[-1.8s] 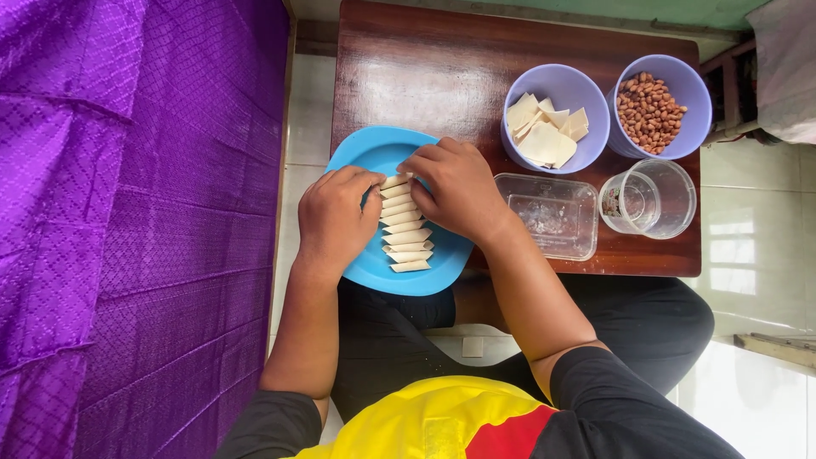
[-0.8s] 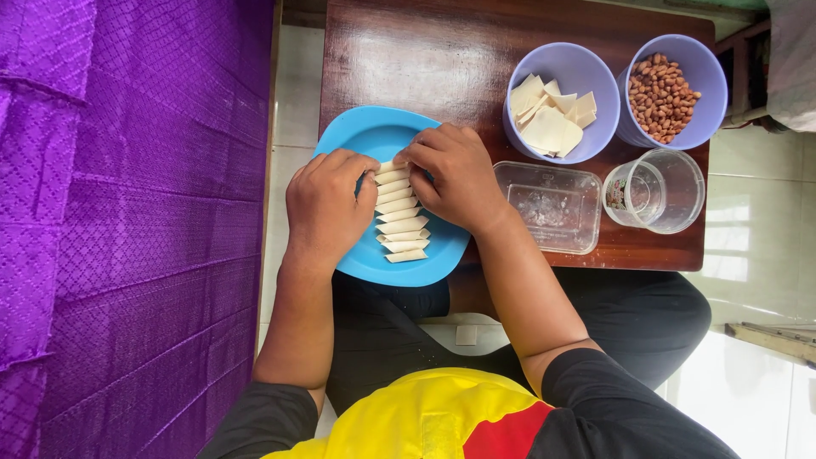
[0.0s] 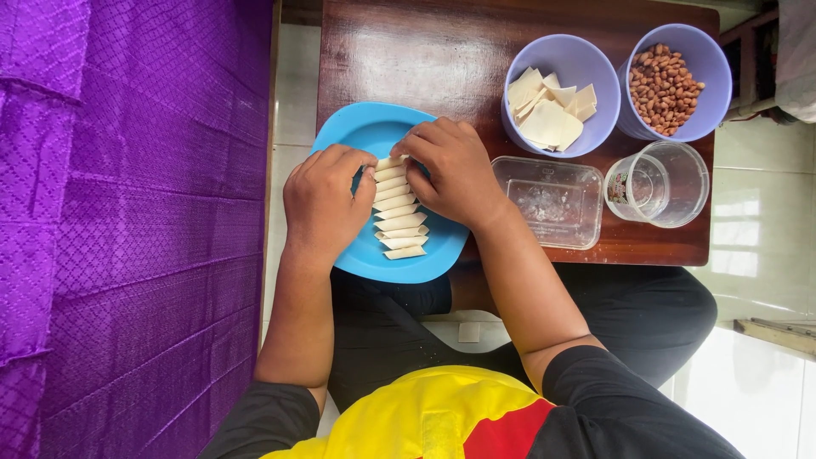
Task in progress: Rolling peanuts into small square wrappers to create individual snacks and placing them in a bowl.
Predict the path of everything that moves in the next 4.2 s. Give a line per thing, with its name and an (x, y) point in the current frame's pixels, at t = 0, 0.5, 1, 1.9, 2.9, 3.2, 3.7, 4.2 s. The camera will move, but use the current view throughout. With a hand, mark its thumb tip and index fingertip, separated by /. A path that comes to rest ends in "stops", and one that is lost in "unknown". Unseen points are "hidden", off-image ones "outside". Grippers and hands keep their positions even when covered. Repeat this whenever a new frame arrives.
rolled wrapper snack: (389, 162) (387, 160) (387, 159) (390, 155) (409, 179) stops
left hand: (364, 172)/(371, 166) (362, 166)/(370, 158) (359, 163)/(368, 156) (362, 156)/(369, 152) (393, 215)/(385, 206) (417, 297)/(405, 273) (416, 289)/(398, 266) (443, 292)/(432, 270)
right hand: (408, 162)/(398, 155) (404, 159)/(402, 152) (393, 169)/(400, 150) (395, 164)/(402, 146) (428, 223)/(429, 209) (436, 294)/(442, 255) (439, 329)/(438, 272) (480, 345)/(483, 292)

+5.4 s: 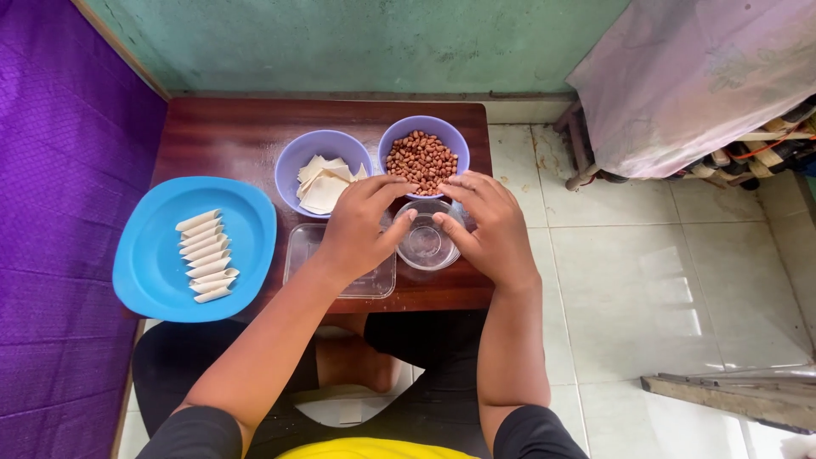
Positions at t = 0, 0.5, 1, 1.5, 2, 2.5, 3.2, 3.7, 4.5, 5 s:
flat square pastry wrapper: hidden hidden (344, 186) (354, 182) (350, 206) (362, 237) (367, 284) (380, 332) (386, 335) (386, 288)
left hand: (412, 212)/(415, 188) (345, 223)/(346, 205) (333, 185)/(333, 167) (341, 165)/(345, 156) (344, 215)/(341, 214) (356, 243)/(352, 234) (355, 294)/(350, 287) (359, 334)/(358, 337) (364, 342)/(371, 327) (373, 297)/(379, 266)
right hand: (433, 215)/(439, 188) (401, 234)/(403, 208) (363, 249)/(368, 208) (343, 236)/(359, 192) (356, 244)/(372, 205) (371, 238)/(377, 230) (371, 293)/(378, 279) (386, 325)/(396, 324) (391, 369)/(392, 352) (393, 296)/(394, 278)

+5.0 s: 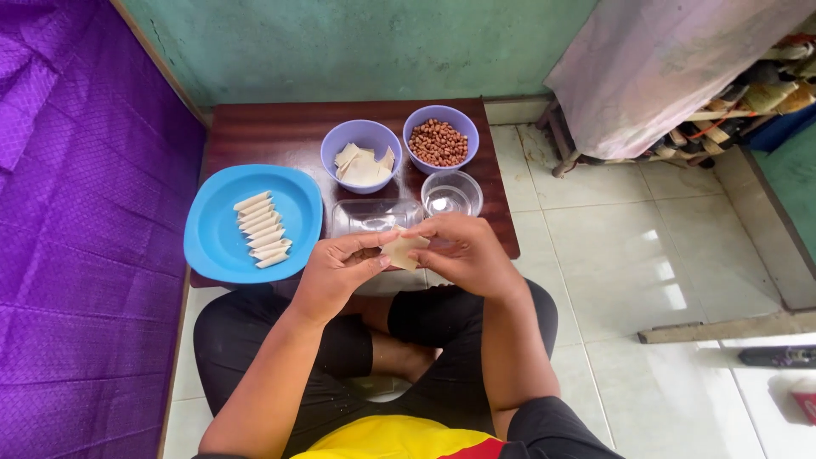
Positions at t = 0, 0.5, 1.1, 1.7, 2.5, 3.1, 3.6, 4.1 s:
flat square pastry wrapper: (404, 250) (392, 215) (400, 223) (399, 224) (401, 232) (403, 230) (402, 237) (398, 241)
left hand: (393, 260)/(396, 234) (382, 233)/(376, 206) (393, 241)/(387, 215) (391, 240)/(383, 215) (399, 244)/(393, 217) (399, 247)/(393, 214) (398, 242)/(397, 220) (396, 234)/(392, 225)
right hand: (411, 254)/(412, 237) (396, 241)/(397, 213) (407, 240)/(409, 209) (407, 243)/(412, 205) (403, 235)/(401, 218) (412, 227)/(410, 211) (410, 228)/(411, 217) (403, 237)/(404, 224)

